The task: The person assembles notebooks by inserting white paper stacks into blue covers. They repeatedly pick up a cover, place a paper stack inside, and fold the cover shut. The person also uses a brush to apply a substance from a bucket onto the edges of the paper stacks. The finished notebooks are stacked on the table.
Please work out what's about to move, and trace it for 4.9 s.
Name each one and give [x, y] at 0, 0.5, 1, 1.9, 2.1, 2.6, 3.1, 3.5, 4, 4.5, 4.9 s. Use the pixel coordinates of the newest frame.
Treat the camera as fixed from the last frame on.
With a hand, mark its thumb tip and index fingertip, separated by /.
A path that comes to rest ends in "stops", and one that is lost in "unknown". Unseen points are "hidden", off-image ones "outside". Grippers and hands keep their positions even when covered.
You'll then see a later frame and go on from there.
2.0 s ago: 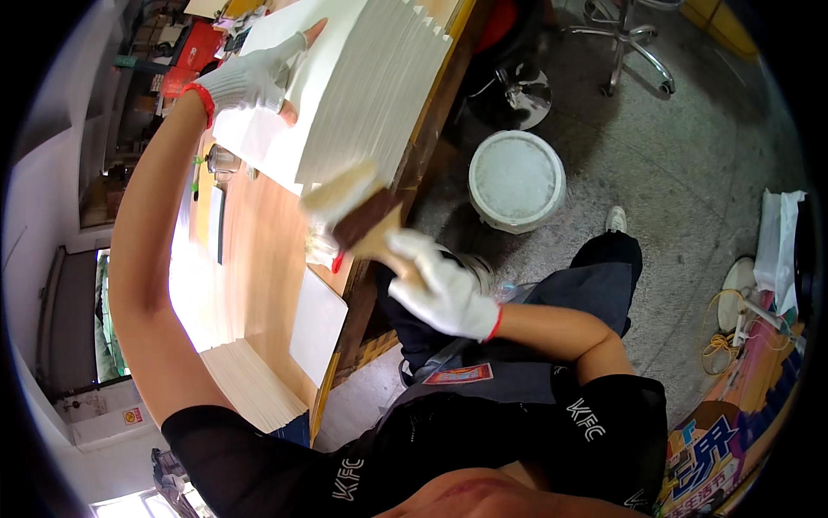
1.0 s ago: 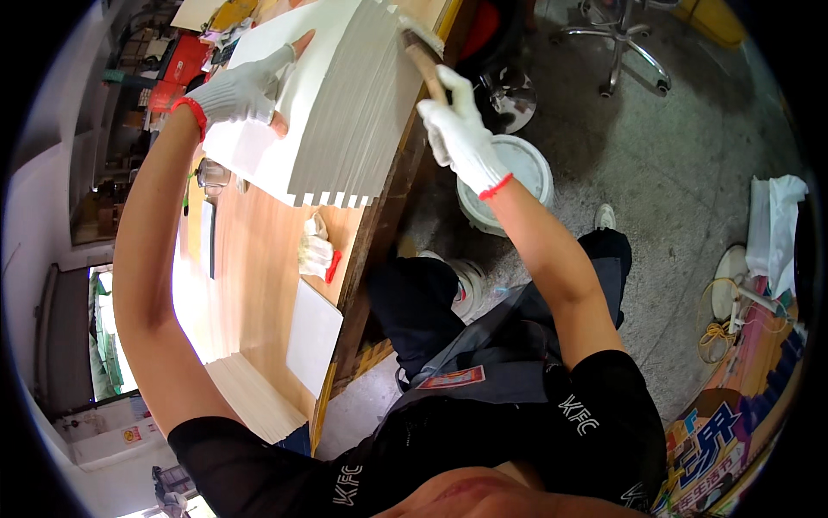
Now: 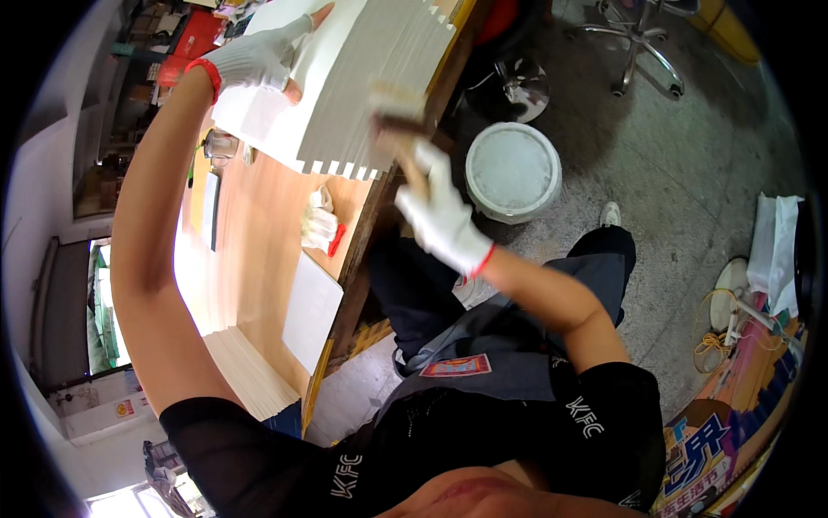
wooden-handled glue brush: [399, 132] [397, 52] [340, 204] [507, 150] [501, 161] [484, 186] stops
white paper block: [291, 71] [291, 71] [291, 71] [266, 76] [271, 62] [229, 224] [272, 278] [264, 290] [267, 290] stops
blue cover strip with white back: [312, 311] [312, 311] [312, 311] [312, 311] [312, 311] [312, 311] [312, 311] [312, 311] [305, 341] stops
left hand: [289, 106]/[325, 12] [292, 103]/[317, 19] [278, 148]/[291, 107] [277, 136]/[289, 127] [256, 102]/[276, 98] [229, 292]/[242, 283] [283, 325]/[284, 316] [306, 339]/[286, 337] [323, 347]/[299, 343] stops
right hand: [405, 202]/[418, 154] [403, 120]/[420, 79] [368, 264]/[368, 212] [508, 185]/[514, 145] [495, 206]/[497, 177] [303, 172]/[313, 196] [300, 242]/[315, 242] [311, 264]/[302, 239] [339, 274]/[318, 243] stops

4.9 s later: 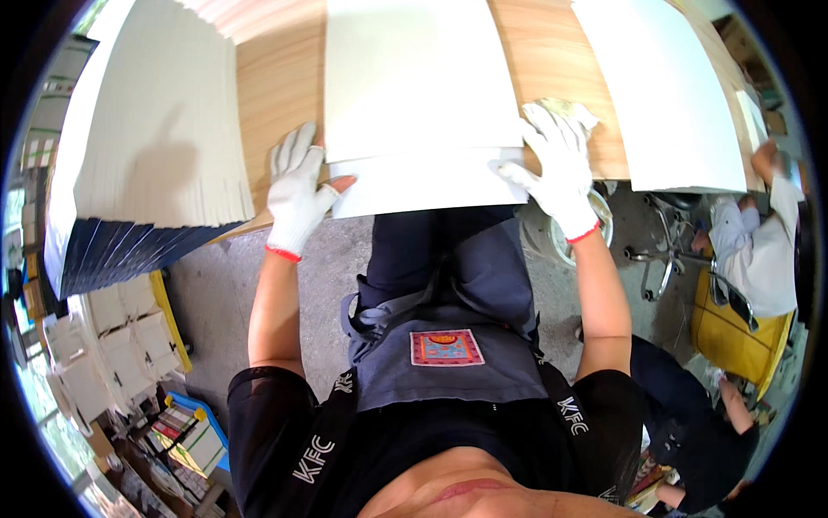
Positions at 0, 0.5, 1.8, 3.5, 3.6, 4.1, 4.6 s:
white paper block: [417, 71] [415, 71] [420, 47] [420, 47] [420, 47] [420, 47] [427, 56]
blue cover strip with white back: [427, 181] [427, 187] [453, 131] [412, 130] [430, 129] [440, 137] [448, 136]
crumpled white glove rag with red cuff: [569, 115] [569, 115] [569, 115] [315, 177] [347, 172] [568, 106] [594, 96]
left hand: [350, 180]/[321, 143] [365, 196]/[350, 141] [362, 135]/[343, 125] [363, 120]/[455, 124] [356, 128]/[448, 123] [411, 109]/[458, 111] [329, 166]/[355, 155]
right hand: [504, 165]/[527, 124] [503, 164]/[526, 123] [468, 121]/[492, 117] [316, 163]/[318, 151] [359, 159]/[360, 147] [564, 105]/[570, 94] [525, 143]/[500, 119]

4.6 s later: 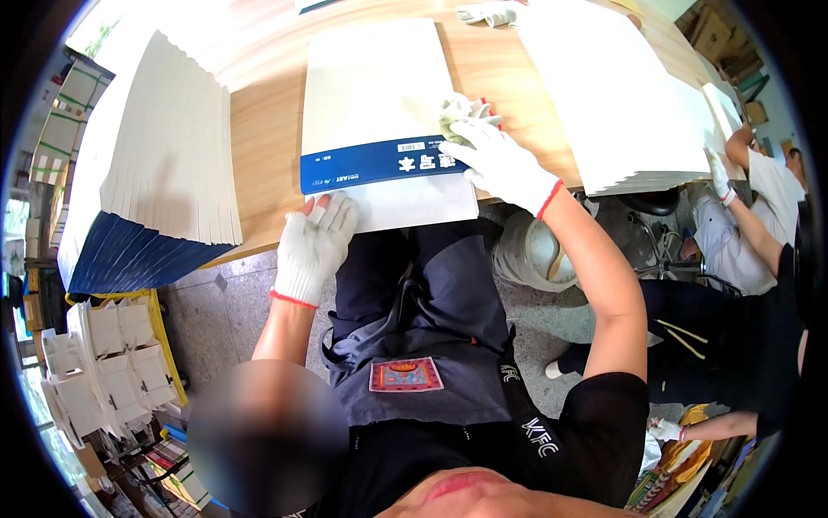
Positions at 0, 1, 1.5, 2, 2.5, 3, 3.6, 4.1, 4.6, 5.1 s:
white paper block: [376, 97] [379, 77] [364, 63] [91, 83] [113, 120] [98, 142] stops
blue cover strip with white back: [384, 162] [378, 136] [359, 108] [77, 189] [105, 183] [83, 222] [70, 242] stops
blue cover strip with white back: [404, 205] [404, 205] [404, 205] [404, 205] [404, 205] [404, 205] [404, 205] [404, 205] [404, 205] [397, 180]
left hand: [300, 200]/[323, 190] [319, 132]/[324, 133] [283, 107]/[283, 108] [27, 253]/[33, 235] [66, 248]/[73, 242] [62, 260]/[69, 245] [105, 213]/[51, 217] [151, 234]/[62, 210] [130, 222]/[72, 238] [356, 174]/[351, 144]
right hand: [474, 166]/[448, 146] [470, 78]/[481, 93] [455, 50]/[433, 53] [129, 37]/[130, 30] [140, 87]/[170, 73] [100, 227]/[83, 194] [117, 167]/[103, 171] [155, 109]/[146, 117] [148, 96]/[166, 100] [228, 80]/[197, 81]

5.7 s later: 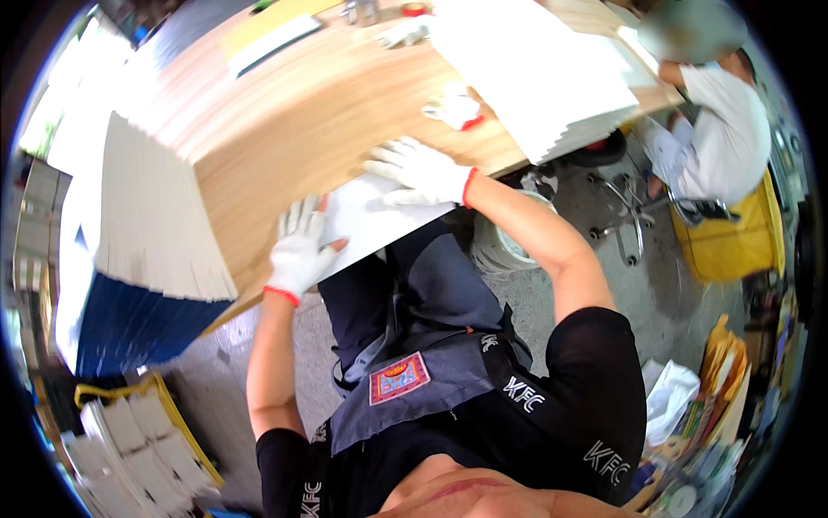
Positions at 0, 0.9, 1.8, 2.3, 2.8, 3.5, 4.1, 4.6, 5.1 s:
white paper block: [537, 65] [588, 66] [336, 145] stops
blue cover strip with white back: [375, 218] [378, 219] [378, 219] [379, 236] [379, 237] [379, 239] [378, 235] [379, 235] [382, 229]
left hand: [336, 239]/[322, 200] [528, 44]/[524, 58] [278, 199]/[274, 183] [309, 255]/[280, 224] [315, 255]/[285, 231] [314, 256]/[285, 233] [326, 251]/[294, 214] [312, 257]/[290, 241] [341, 271]/[324, 217]
right hand: [388, 200]/[370, 164] [501, 244]/[496, 219] [404, 134]/[406, 145] [424, 192]/[430, 150] stops

